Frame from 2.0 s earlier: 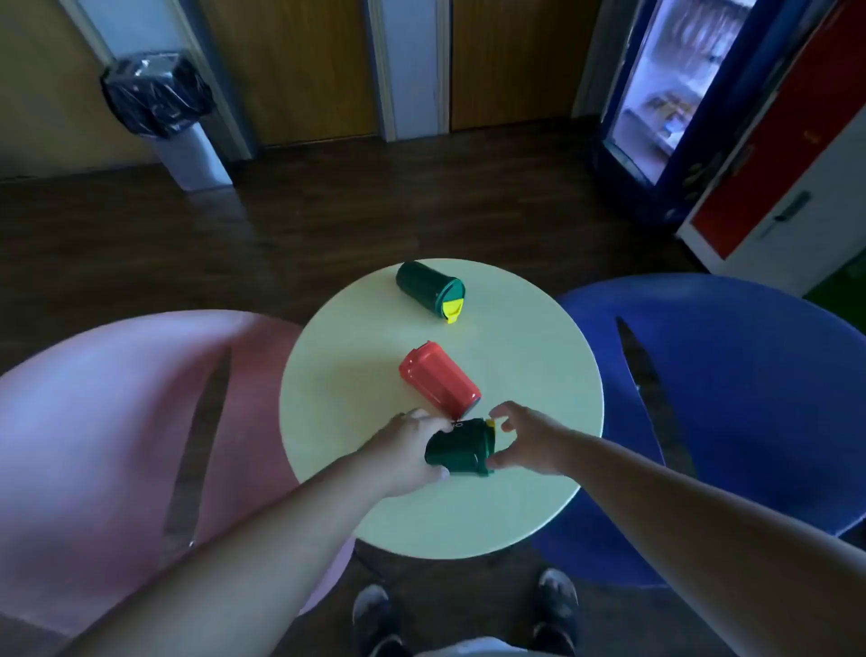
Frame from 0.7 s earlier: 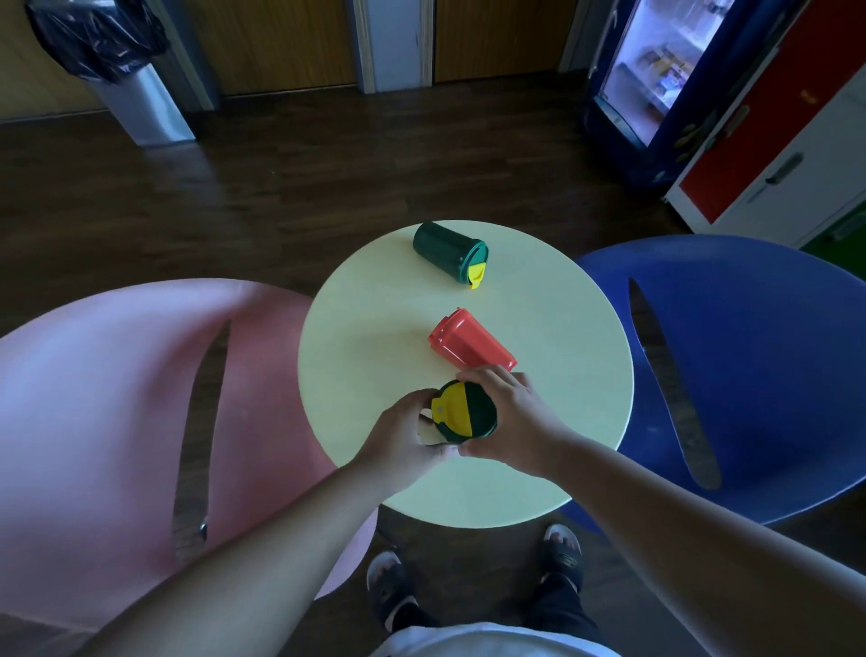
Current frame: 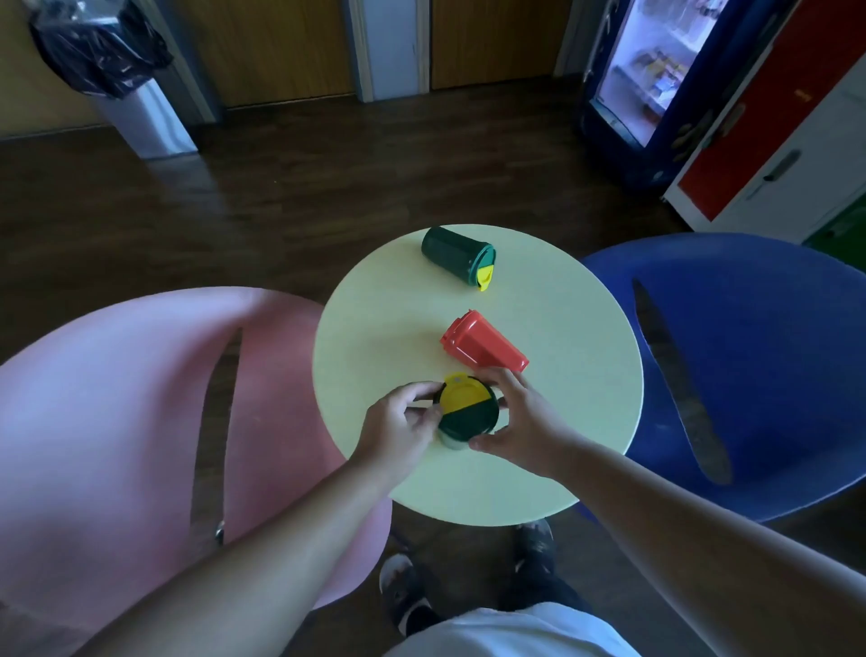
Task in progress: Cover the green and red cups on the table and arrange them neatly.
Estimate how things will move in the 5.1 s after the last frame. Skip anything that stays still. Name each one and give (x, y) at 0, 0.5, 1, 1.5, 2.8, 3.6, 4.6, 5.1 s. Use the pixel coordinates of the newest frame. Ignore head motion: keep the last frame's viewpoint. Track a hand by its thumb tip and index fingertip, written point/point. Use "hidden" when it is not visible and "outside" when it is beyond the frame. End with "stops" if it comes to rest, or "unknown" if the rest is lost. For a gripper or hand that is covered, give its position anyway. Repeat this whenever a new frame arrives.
green cup with yellow flip lid: (467, 410) (431, 382) (394, 313) (406, 309) (425, 313) stops
red cup with white flip lid: (484, 344) (484, 344) (484, 344) (484, 344) (511, 330) (521, 324) stops
left hand: (439, 411)/(443, 389) (442, 411)/(403, 365) (410, 336)/(374, 304) (414, 332)/(378, 308) (507, 344)/(485, 329) (529, 328)/(499, 303) (491, 250)/(473, 232) (481, 261)/(477, 240)
right hand: (469, 446)/(476, 374) (443, 406)/(414, 338) (415, 333)/(381, 280) (419, 337)/(397, 276) (520, 350)/(509, 288) (533, 350)/(525, 296) (509, 262)/(508, 237) (493, 259)/(484, 247)

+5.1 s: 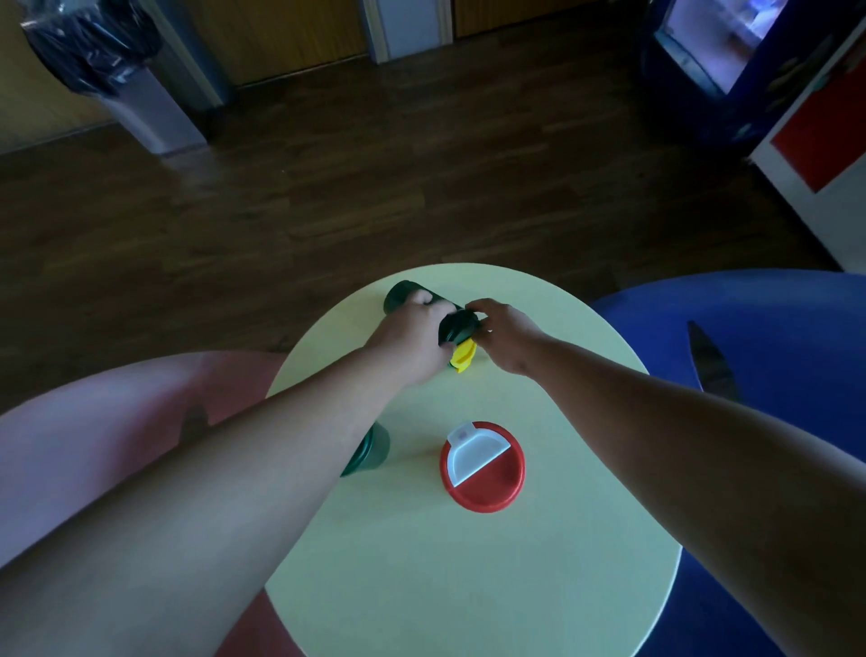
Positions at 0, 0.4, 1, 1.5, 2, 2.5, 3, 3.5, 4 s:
green cup with yellow flip lid: (368, 448) (368, 448) (368, 448) (368, 448) (368, 448) (352, 437) (360, 432) (367, 431) (368, 419)
green cup with yellow flip lid: (444, 320) (443, 318) (434, 321) (436, 333) (432, 339) (424, 348) (426, 363) (416, 381) (423, 390)
left hand: (451, 344)/(450, 309) (441, 334)/(443, 308) (412, 320)/(409, 301) (404, 342)/(408, 312) (378, 375)/(361, 347) (375, 444)/(335, 399) (355, 464)/(356, 378) (368, 449)/(359, 377) (382, 443)/(343, 378)
right hand: (475, 329)/(468, 307) (472, 321)/(462, 304) (439, 315)/(443, 284) (436, 361)/(440, 291) (431, 362)/(430, 289) (425, 381)/(408, 311) (423, 394)/(417, 313) (416, 420)/(395, 334) (449, 413)/(394, 359)

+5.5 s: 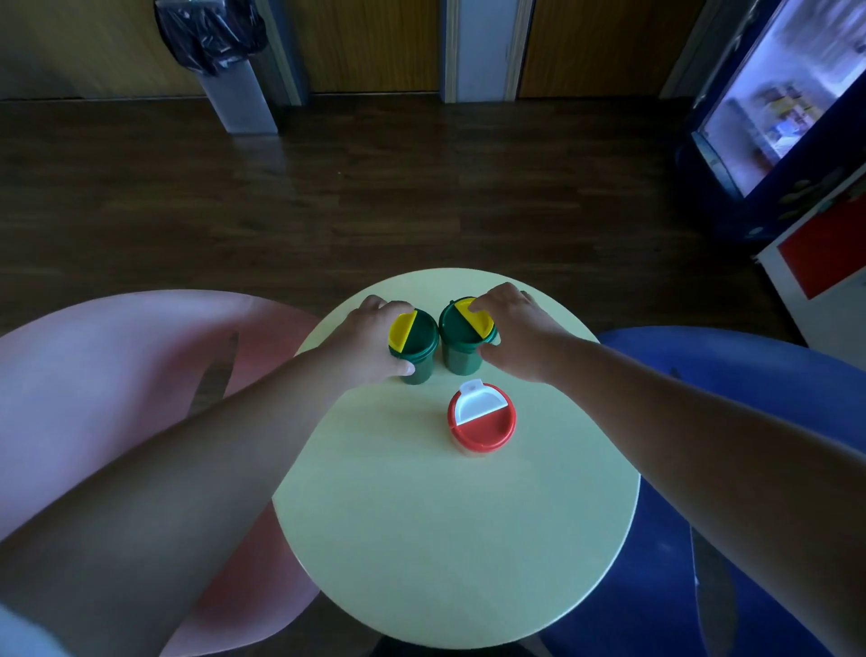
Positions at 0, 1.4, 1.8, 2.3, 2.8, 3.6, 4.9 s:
red cup with white flip lid: (482, 417) (453, 392) (457, 394) (455, 399) (452, 384) (452, 377) (451, 391)
left hand: (411, 369)/(410, 307) (408, 359)/(410, 313) (419, 352)/(423, 318) (430, 388)/(426, 376) (441, 404)/(429, 385) (429, 386)/(421, 355) (415, 350)/(421, 301)
right hand: (483, 345)/(473, 302) (444, 408)/(456, 349) (484, 406)/(444, 357) (458, 427)/(479, 367) (472, 413)/(473, 360) (463, 405)/(472, 342) (491, 366)/(467, 295)

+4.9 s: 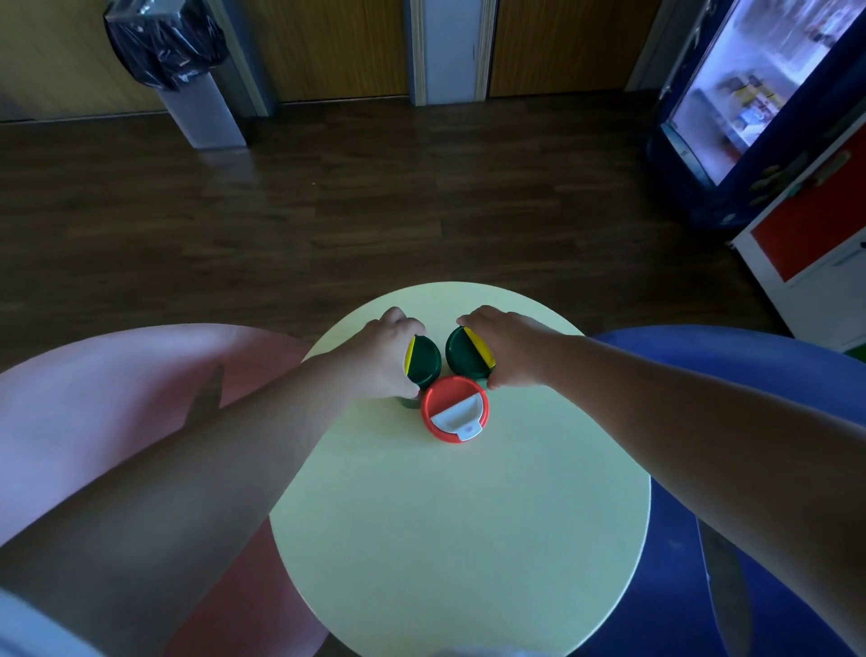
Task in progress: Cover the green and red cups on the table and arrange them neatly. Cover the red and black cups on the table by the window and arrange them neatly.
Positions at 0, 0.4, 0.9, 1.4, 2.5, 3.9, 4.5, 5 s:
green cup with yellow flip lid: (468, 352) (472, 352) (480, 366) hidden hidden hidden hidden hidden
left hand: (416, 380)/(418, 327) (421, 382)/(420, 327) (518, 347)/(523, 319) outside unknown
right hand: (494, 387)/(463, 315) (497, 380)/(471, 315) (595, 355)/(606, 326) outside unknown

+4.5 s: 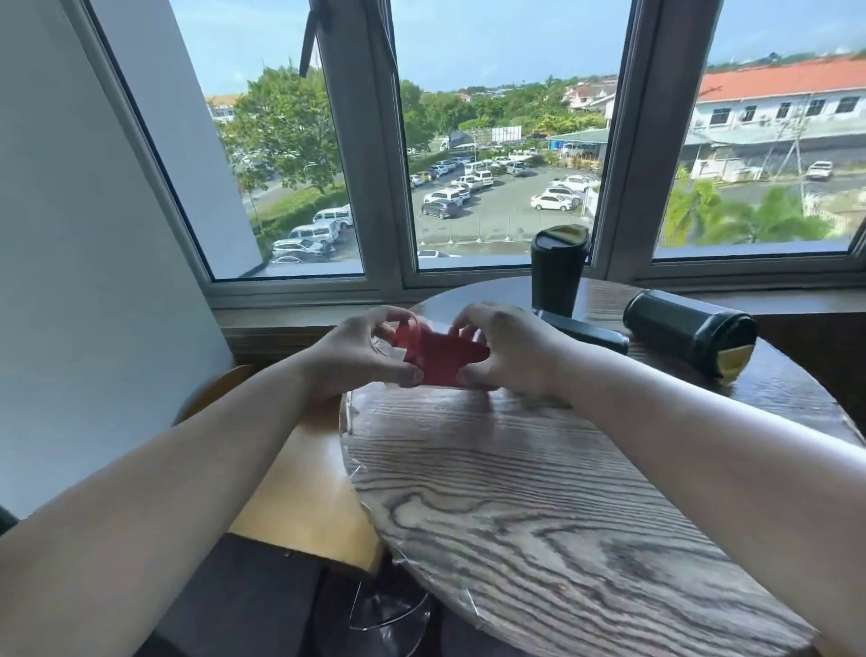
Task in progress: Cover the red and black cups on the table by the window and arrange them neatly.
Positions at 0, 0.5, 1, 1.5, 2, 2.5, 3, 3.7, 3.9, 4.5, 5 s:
red cup with white flip lid: (442, 355) (459, 317) (464, 318) (464, 320) (500, 327) stops
black cup with yellow flip lid: (585, 335) (585, 335) (585, 335) (585, 335) (548, 338) (568, 342) (590, 330) (597, 329) (593, 327) (593, 324) (567, 322)
left hand: (420, 381)/(421, 325) (467, 323)/(450, 274) (476, 313)/(459, 271) (458, 308)/(439, 275) (540, 380)/(522, 347) (558, 337)/(550, 342) (593, 305)/(593, 278) (605, 312)/(605, 281) (585, 285)/(609, 269) (603, 301)/(604, 284) (568, 296)/(578, 284)
right hand: (459, 376)/(455, 333) (461, 325)/(476, 290) (472, 319)/(484, 287) (519, 322)/(534, 268) (540, 360)/(546, 308) (564, 360)/(560, 310) (585, 333)/(616, 266) (611, 336)/(628, 277) (620, 326)/(637, 280) (623, 298)/(634, 280) (584, 305)/(608, 277)

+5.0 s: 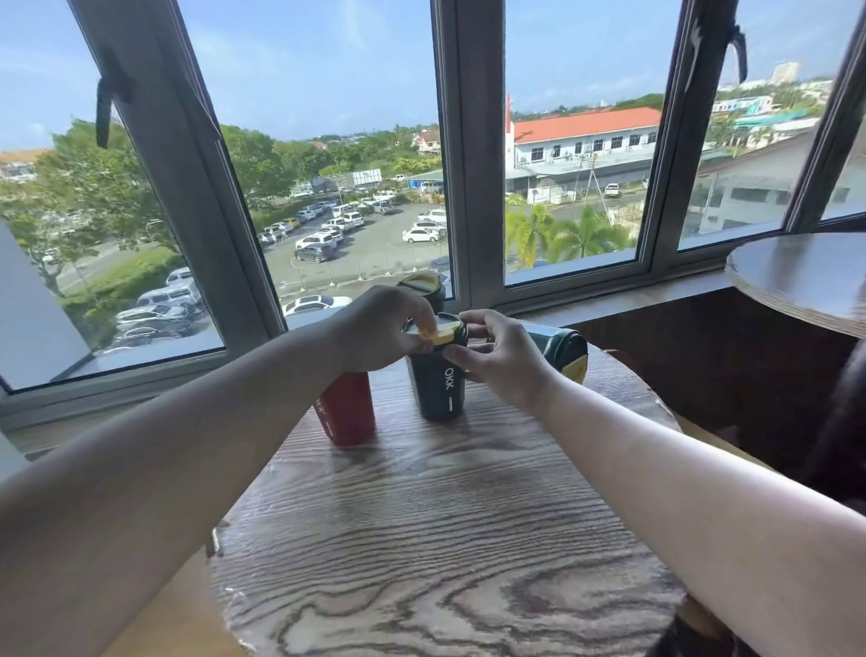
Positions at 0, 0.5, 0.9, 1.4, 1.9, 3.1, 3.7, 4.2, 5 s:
black cup with yellow flip lid: (437, 368) (434, 374) (445, 372) (445, 372) (445, 372) (445, 372) (445, 372) (437, 372) (419, 394)
black cup with yellow flip lid: (553, 350) (553, 350) (553, 350) (560, 348) (554, 330) (536, 329) (532, 332) (516, 338) (481, 366)
left hand: (429, 348)/(435, 335) (456, 331)/(445, 309) (548, 317)/(541, 294) (581, 362)/(555, 336) (558, 326)/(544, 322) (538, 314)/(516, 315) (494, 322)/(462, 285) (467, 345)/(433, 312) (441, 369)/(421, 332)
right hand: (444, 353)/(462, 321) (469, 362)/(479, 317) (556, 346)/(552, 309) (569, 371)/(559, 329) (558, 337)/(551, 303) (540, 295)/(545, 305) (520, 314)/(519, 285) (507, 334)/(506, 306) (465, 357)/(463, 315)

